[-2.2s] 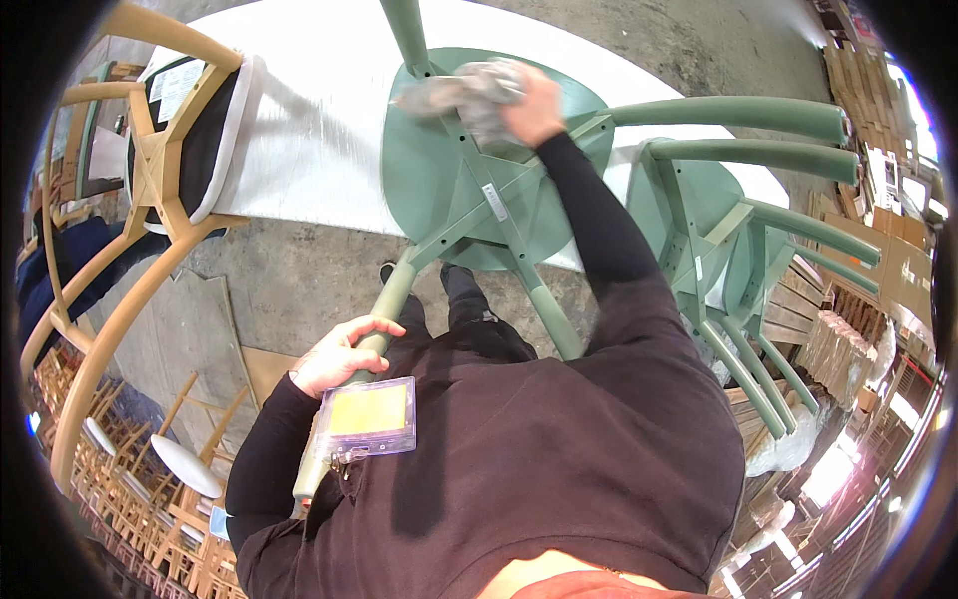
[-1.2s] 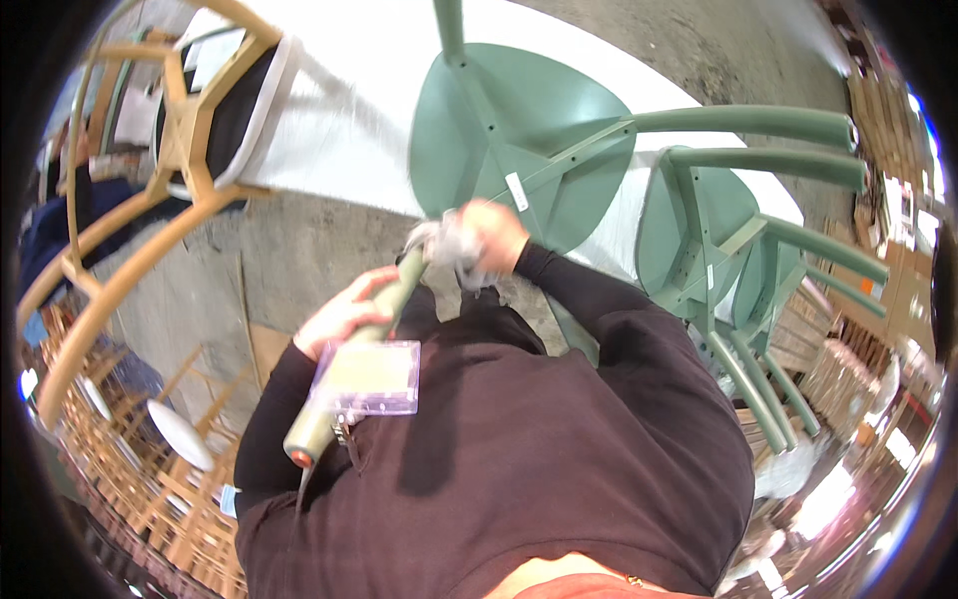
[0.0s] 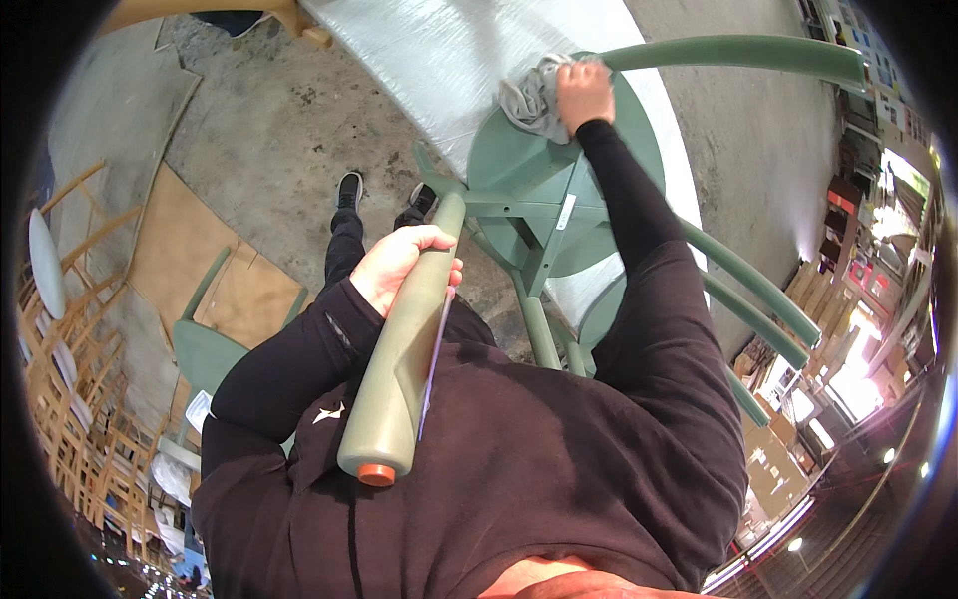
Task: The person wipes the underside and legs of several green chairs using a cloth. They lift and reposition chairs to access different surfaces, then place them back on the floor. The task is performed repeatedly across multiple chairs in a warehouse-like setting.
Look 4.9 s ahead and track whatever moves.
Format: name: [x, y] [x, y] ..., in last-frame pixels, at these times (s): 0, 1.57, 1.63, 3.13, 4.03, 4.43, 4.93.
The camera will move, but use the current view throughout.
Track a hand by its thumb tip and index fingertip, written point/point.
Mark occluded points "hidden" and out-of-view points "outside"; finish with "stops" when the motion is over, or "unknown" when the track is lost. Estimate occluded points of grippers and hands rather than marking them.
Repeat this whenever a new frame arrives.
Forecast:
grey cloth: [536, 99] [548, 142] [559, 150] [530, 121] [603, 115] [611, 86] [635, 57]
left hand: [446, 236]/[453, 255] [445, 240]/[452, 260] [445, 238]/[450, 256] [438, 234]/[445, 255] [427, 214]/[433, 239] [413, 224]/[416, 253] [411, 229]/[420, 254]
right hand: [561, 91]/[563, 81] [552, 152]/[558, 138] [592, 144]/[587, 131] [521, 148]/[534, 128] [590, 128]/[605, 125] [593, 70]/[593, 68] [616, 62]/[610, 61]

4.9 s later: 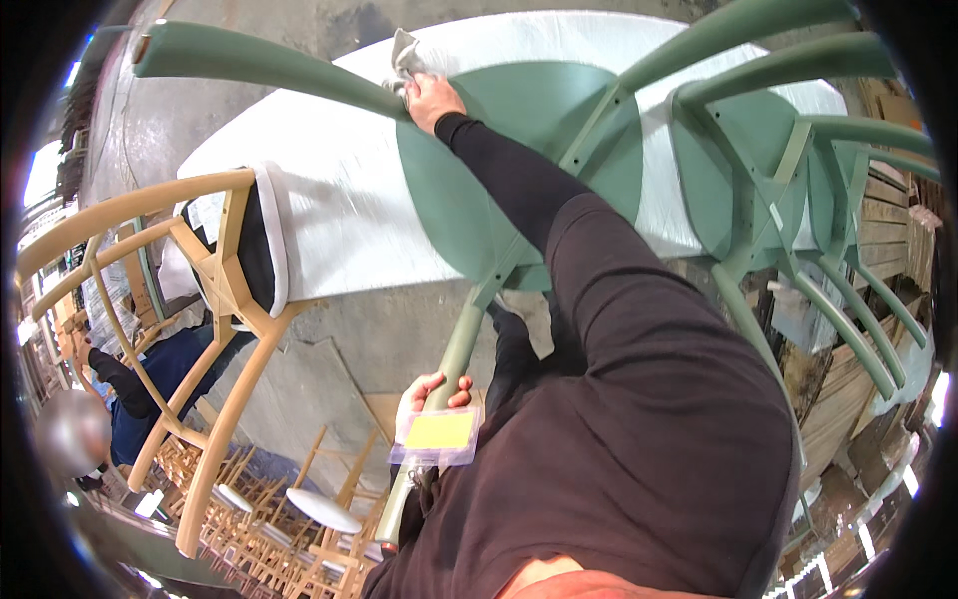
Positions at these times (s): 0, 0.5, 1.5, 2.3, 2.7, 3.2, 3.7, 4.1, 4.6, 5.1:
grey cloth: [404, 64] [590, 64] [442, 120] [562, 199] [630, 97] [627, 102] [610, 120] [578, 233] [600, 142] [623, 109]
right hand: [404, 92]/[412, 87] [588, 77]/[589, 68] [437, 125]/[457, 131] [580, 198]/[589, 180] [601, 121]/[612, 120] [606, 112]/[616, 114] [597, 123]/[605, 130] [593, 263]/[589, 255] [591, 170]/[602, 170] [622, 123]/[628, 103]

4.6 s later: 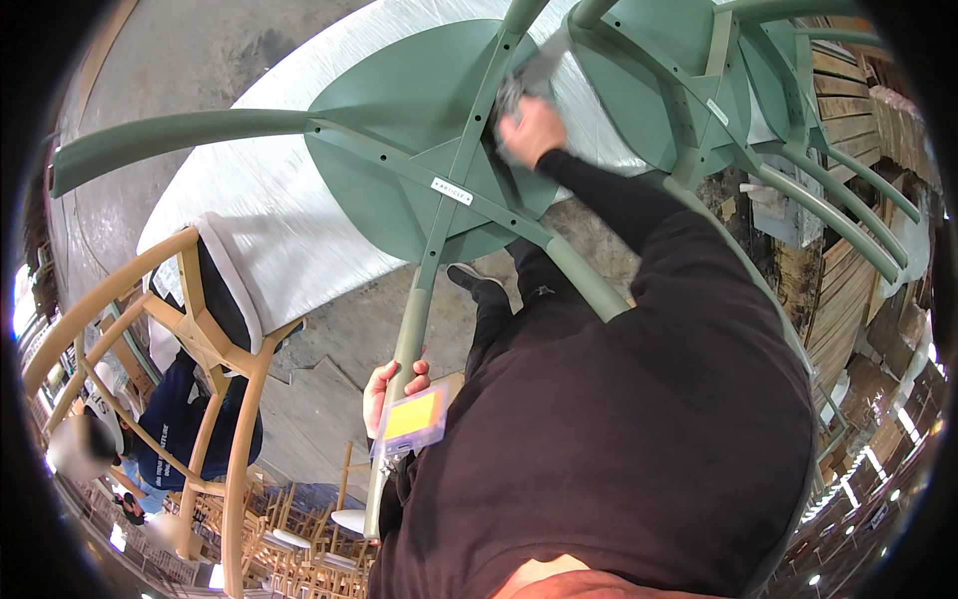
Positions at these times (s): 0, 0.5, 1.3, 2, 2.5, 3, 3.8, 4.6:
grey cloth: [518, 90] [534, 50] [488, 180] [491, 238] [496, 228] [491, 215] [432, 258] [332, 279]
left hand: [390, 359]/[421, 344] [391, 355]/[418, 351] [395, 327]/[413, 337] [382, 329]/[414, 333] [381, 324]/[417, 328] [383, 322]/[421, 323] [394, 330]/[417, 334] [460, 344]/[470, 343]
right hand: [514, 120]/[527, 117] [535, 65]/[538, 43] [493, 200]/[503, 169] [494, 239]/[510, 232] [481, 234]/[498, 222] [470, 244]/[485, 225] [417, 278]/[421, 248] [624, 368]/[608, 370]

